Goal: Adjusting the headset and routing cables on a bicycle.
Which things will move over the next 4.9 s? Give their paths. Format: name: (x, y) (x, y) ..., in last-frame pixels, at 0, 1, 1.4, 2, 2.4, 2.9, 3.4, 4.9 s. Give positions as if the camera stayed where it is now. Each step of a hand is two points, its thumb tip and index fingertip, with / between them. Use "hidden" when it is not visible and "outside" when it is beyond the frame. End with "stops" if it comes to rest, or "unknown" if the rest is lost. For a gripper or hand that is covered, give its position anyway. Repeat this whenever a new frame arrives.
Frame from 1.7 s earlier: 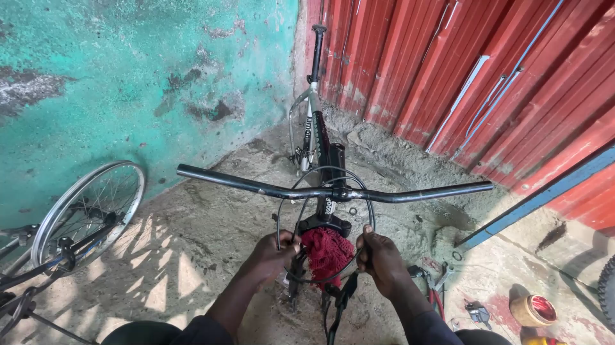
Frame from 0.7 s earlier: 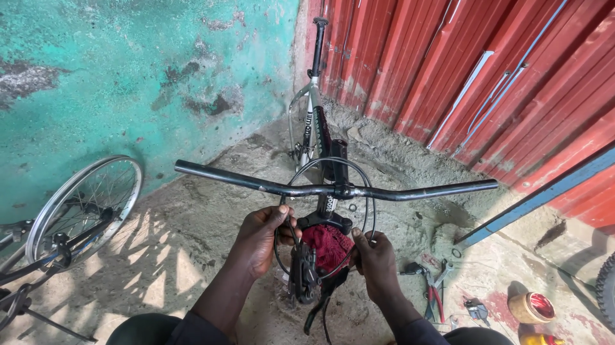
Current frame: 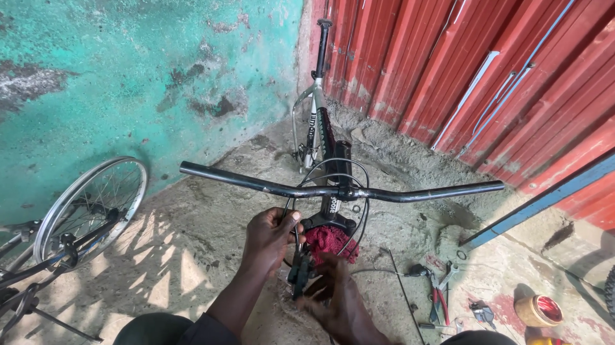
black brake lever with hose and caliper: (303, 270) (307, 273) (280, 242) (341, 280) (363, 308) (473, 252) (504, 223) (312, 253)
left hand: (299, 213)/(296, 219) (308, 234)/(288, 241) (278, 223)/(275, 218) (274, 204)/(270, 209) (257, 189)/(259, 199) (269, 196)/(275, 202) (288, 198)/(286, 206) (305, 271)/(300, 227)
right hand: (293, 302)/(321, 255) (299, 296)/(316, 262) (331, 248)/(332, 250) (381, 221)/(374, 223) (359, 285)/(356, 290) (478, 216)/(469, 206) (506, 179)/(493, 173) (340, 270)/(340, 289)

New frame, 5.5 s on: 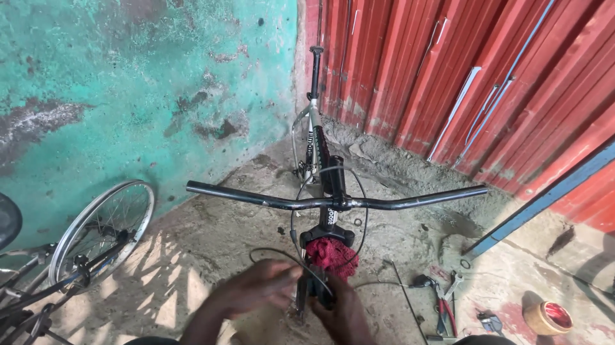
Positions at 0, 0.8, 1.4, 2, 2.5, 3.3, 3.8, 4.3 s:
black brake lever with hose and caliper: (317, 283) (353, 289) (288, 26) (524, 276) (391, 296) (356, 256) (332, 294) (353, 264)
left hand: (300, 273)/(307, 278) (214, 208)/(221, 218) (212, 96)/(223, 105) (511, 237)/(501, 247) (383, 306)/(348, 308) (315, 259)/(332, 239) (313, 248)/(325, 230) (286, 235)/(297, 250)
right hand: (313, 301)/(314, 280) (356, 312)/(347, 311) (429, 280)/(432, 273) (556, 296)/(555, 312) (435, 266)/(425, 263) (356, 286)/(369, 246) (334, 283)/(332, 292) (349, 275)/(343, 266)

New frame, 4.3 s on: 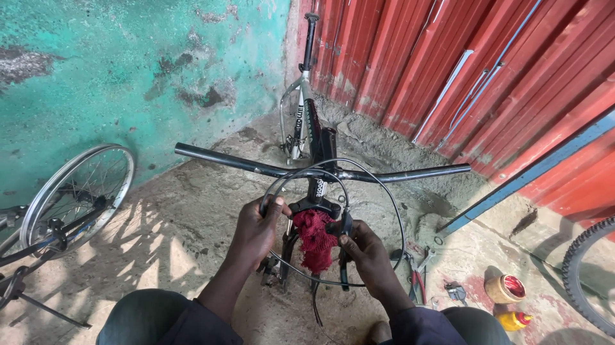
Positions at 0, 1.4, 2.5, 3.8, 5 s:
black brake lever with hose and caliper: (344, 228) (341, 276) (394, 224) (324, 262) (318, 254)
left hand: (280, 198)/(290, 214) (262, 209)/(264, 209) (283, 216)/(288, 201) (264, 193)/(265, 215) (328, 261)/(299, 265)
right hand: (339, 239)/(334, 231) (333, 290)/(329, 285) (384, 223)/(392, 225) (327, 252)/(330, 253) (321, 245)/(313, 246)

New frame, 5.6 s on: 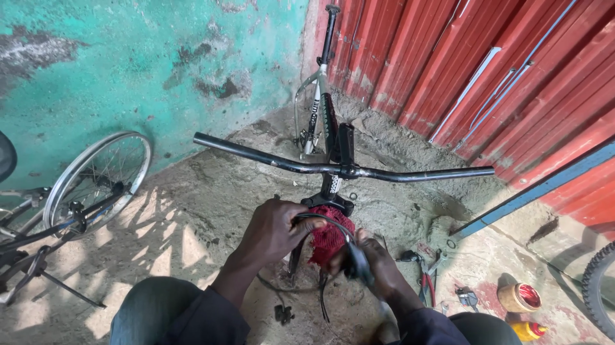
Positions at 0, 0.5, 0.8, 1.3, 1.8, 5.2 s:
black brake lever with hose and caliper: (357, 261) (329, 282) (318, 261) (314, 223) (323, 221) (333, 200)
red knitted rag: (329, 235) (329, 235) (330, 228) (371, 222) (454, 234) (347, 243)
left hand: (321, 224)/(306, 208) (320, 281)/(322, 267) (313, 269)/(311, 247) (304, 230)/(292, 220) (309, 227)/(292, 231) (326, 214)/(337, 229)
right hand: (363, 230)/(333, 265) (341, 240)/(323, 261) (333, 232)/(343, 228) (413, 202)/(399, 217) (508, 220)/(470, 197) (329, 302)/(325, 306)

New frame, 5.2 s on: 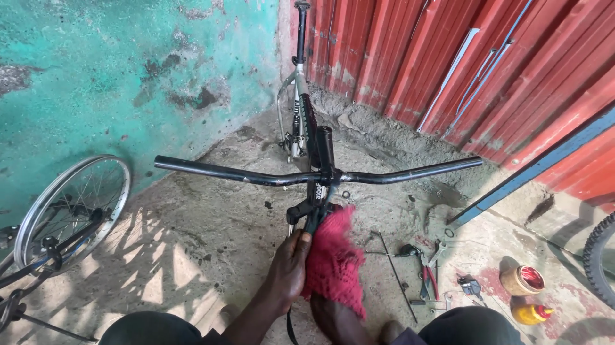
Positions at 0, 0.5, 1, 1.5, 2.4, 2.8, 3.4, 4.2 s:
black brake lever with hose and caliper: (314, 217) (325, 218) (307, 213) (289, 202) (328, 225) (335, 227) (321, 222) (330, 235)
red knitted rag: (334, 261) (346, 245) (353, 251) (316, 265) (335, 275) (338, 278) (332, 272) (336, 268)
left hand: (308, 234)/(321, 248) (320, 242)/(329, 243) (304, 230)/(315, 245) (296, 227)/(295, 237) (320, 245)/(325, 263) (333, 248)/(333, 261) (324, 242)/(317, 233) (321, 243)/(330, 262)
right hand: (326, 319)/(322, 323) (335, 274)/(333, 275) (335, 288)/(330, 270) (362, 295)/(359, 304) (341, 234)/(343, 232) (347, 232)/(350, 236) (331, 242)/(329, 233) (339, 231)/(340, 226)

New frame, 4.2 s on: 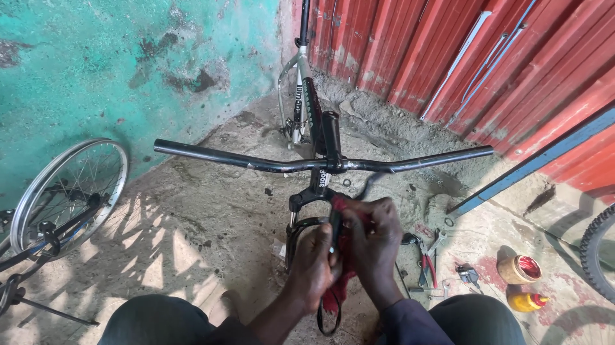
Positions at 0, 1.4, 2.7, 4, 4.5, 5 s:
black brake lever with hose and caliper: (337, 218) (333, 203) (356, 215) (247, 147) (233, 157) (270, 167)
red knitted rag: (344, 251) (355, 266) (340, 289) (357, 256) (389, 237) (354, 221)
left hand: (328, 227)/(337, 246) (329, 228)/(339, 232) (336, 244)/(340, 215) (255, 185)/(269, 168) (241, 191)/(261, 194) (270, 200)/(290, 220)
right hand: (348, 214)/(349, 209) (381, 218)/(380, 215) (348, 227)/(345, 234) (401, 215)/(383, 228) (415, 212)/(427, 198) (362, 213)/(354, 208)

